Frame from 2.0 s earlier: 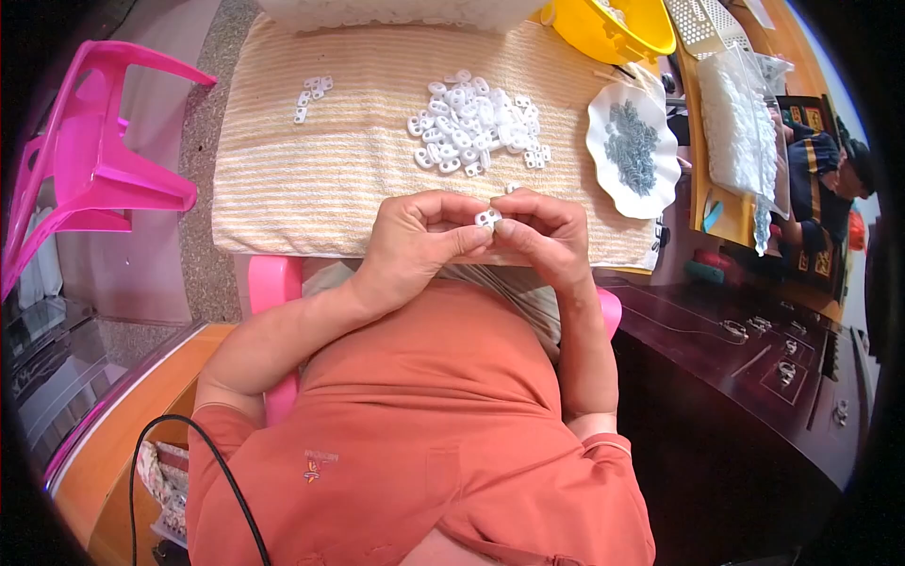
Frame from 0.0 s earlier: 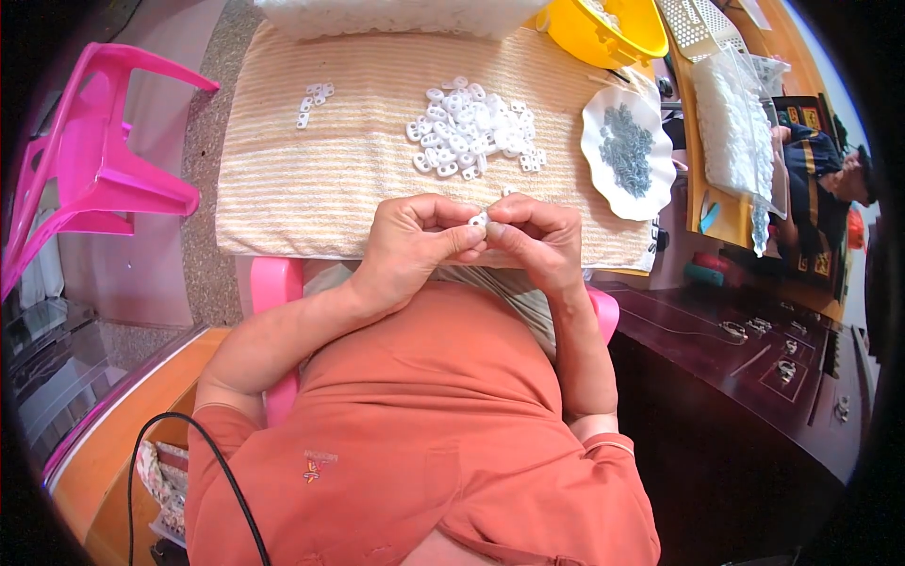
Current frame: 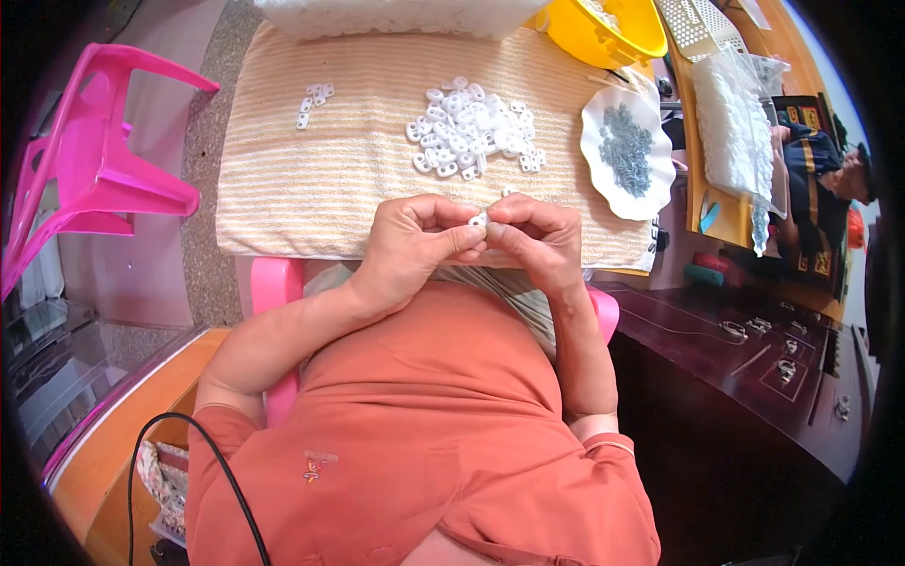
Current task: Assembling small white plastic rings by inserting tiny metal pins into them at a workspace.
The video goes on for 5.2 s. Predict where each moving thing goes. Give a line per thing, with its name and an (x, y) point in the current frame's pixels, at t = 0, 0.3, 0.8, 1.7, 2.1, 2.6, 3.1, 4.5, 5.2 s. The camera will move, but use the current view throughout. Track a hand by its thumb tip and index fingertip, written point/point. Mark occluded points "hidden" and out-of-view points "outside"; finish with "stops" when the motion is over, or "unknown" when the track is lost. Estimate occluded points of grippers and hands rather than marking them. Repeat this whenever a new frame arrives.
left hand: (475, 229)/(478, 219) (476, 226)/(481, 215) (478, 231)/(481, 219) (470, 217)/(475, 209) (467, 214)/(473, 202) (467, 212)/(468, 202) (469, 217)/(470, 209) stops
right hand: (495, 229)/(491, 219) (497, 224)/(489, 207) (496, 226)/(486, 211) (482, 234)/(485, 204) (478, 230)/(486, 199) (475, 229)/(484, 203) (475, 233)/(481, 212) stops

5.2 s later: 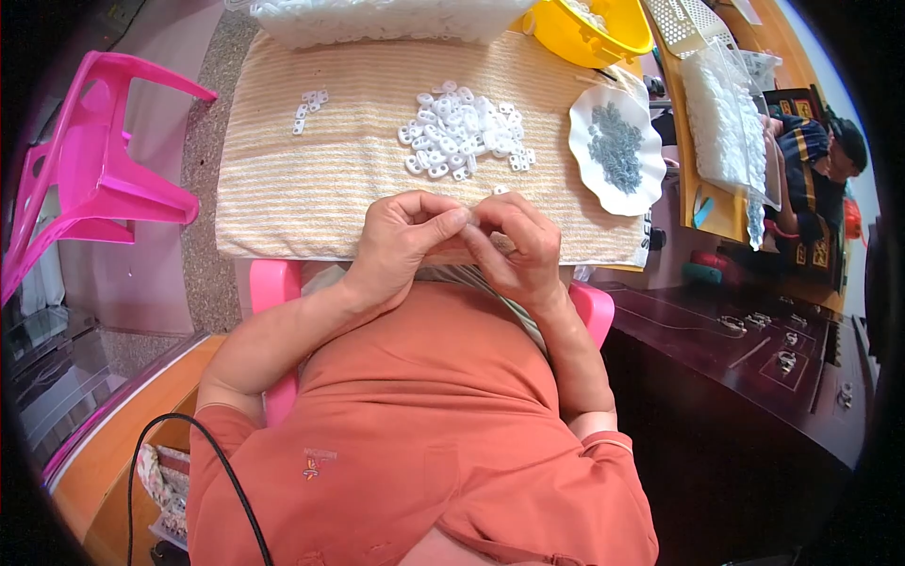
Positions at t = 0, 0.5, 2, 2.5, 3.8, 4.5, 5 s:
right hand: (467, 226)/(477, 211) (464, 228)/(475, 206) (473, 231)/(475, 208) (484, 218)/(489, 203) (808, 268)/(815, 202) unknown

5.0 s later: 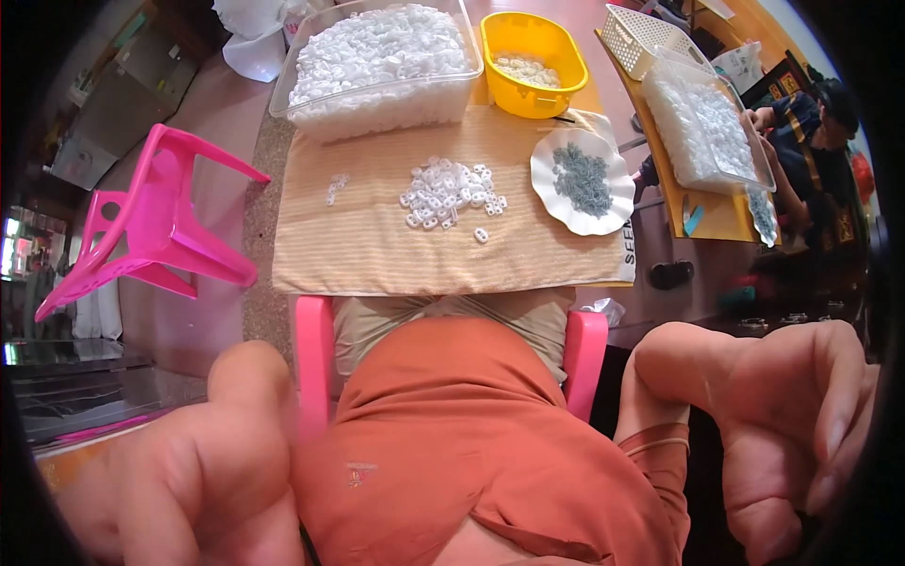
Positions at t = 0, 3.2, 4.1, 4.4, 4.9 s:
small white plastic insert: hidden hidden hidden (384, 179) (405, 205)

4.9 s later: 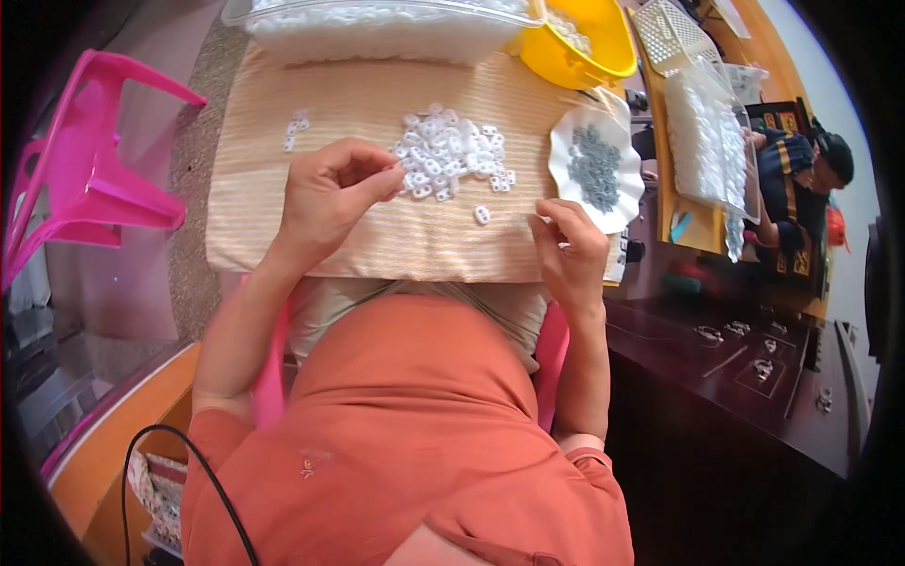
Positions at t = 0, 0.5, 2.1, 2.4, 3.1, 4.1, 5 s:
small white plastic insert: (402, 167) (408, 175) (424, 189) (423, 188) (428, 193) (434, 196) (450, 219)
left hand: (397, 173)/(396, 165) (399, 181)/(400, 170) (417, 196)/(417, 189) (418, 196)/(418, 190) (422, 199)/(422, 193) (426, 203)/(427, 194) (443, 223)/(447, 215)
right hand: (540, 220)/(543, 205) (593, 205)/(594, 196) (581, 181)/(579, 179) (579, 182)/(578, 181) (568, 198)/(575, 194) (568, 202)/(571, 197) (493, 223)/(499, 225)

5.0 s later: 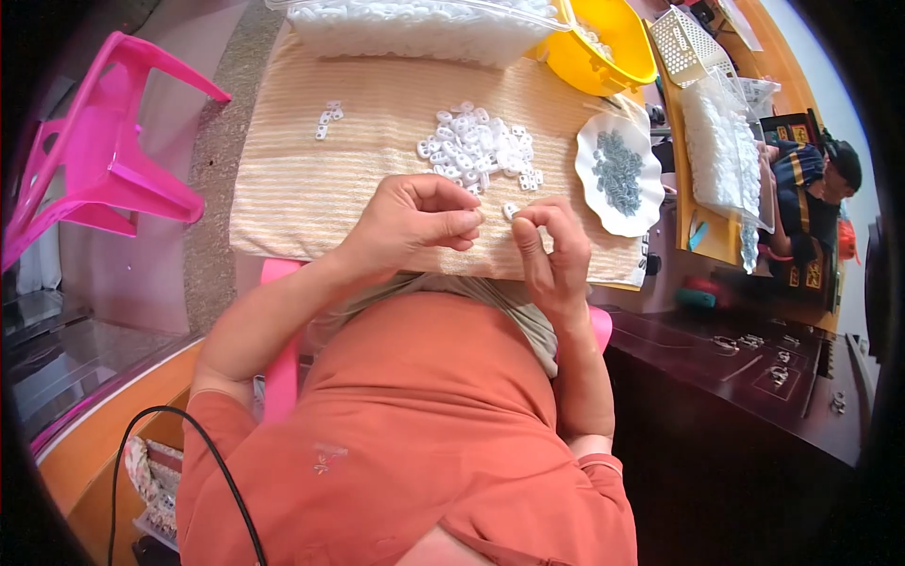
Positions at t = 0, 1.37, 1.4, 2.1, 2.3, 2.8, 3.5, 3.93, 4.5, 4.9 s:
tiny metal pin: (512, 216) (489, 226) (489, 226) (486, 226) (486, 225) (484, 223) (484, 226) (489, 220) stops
right hand: (522, 219)/(527, 222) (498, 228)/(493, 231) (497, 228)/(493, 231) (493, 230)/(491, 231) (492, 229)/(490, 232) (489, 224)/(487, 230) (490, 225)/(489, 236) (499, 221)/(493, 222) (491, 191)/(499, 187) (496, 191)/(503, 186)

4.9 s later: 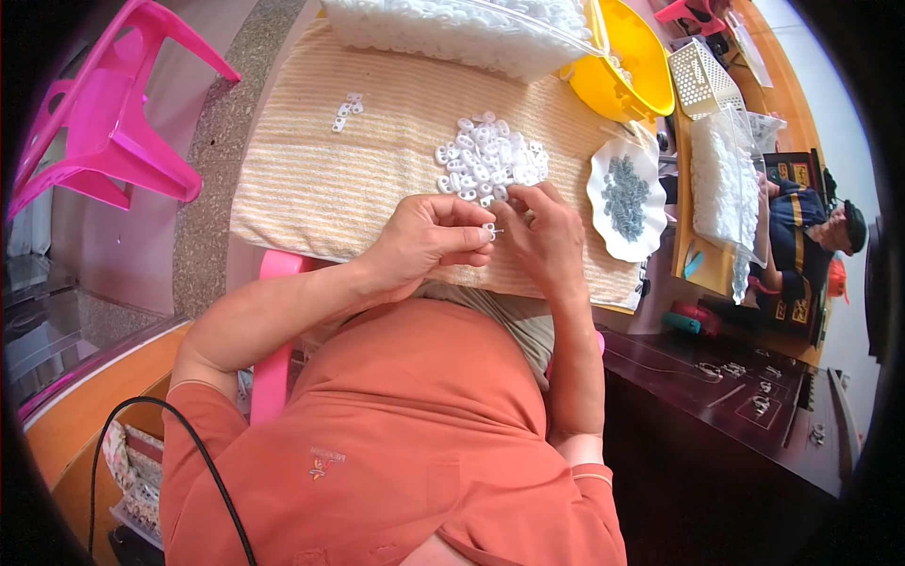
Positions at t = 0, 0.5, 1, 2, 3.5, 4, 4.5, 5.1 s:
white oval plastic ring: (501, 194) (528, 204) (541, 219) (534, 228) (513, 234) (512, 235) (510, 236) (505, 239)
right hand: (508, 205)/(515, 201) (531, 214)/(539, 210) (550, 229)/(555, 224) (540, 232)/(548, 227) (510, 248)/(510, 221) (511, 248)/(511, 221) (509, 250)/(508, 222) (506, 253)/(502, 223)

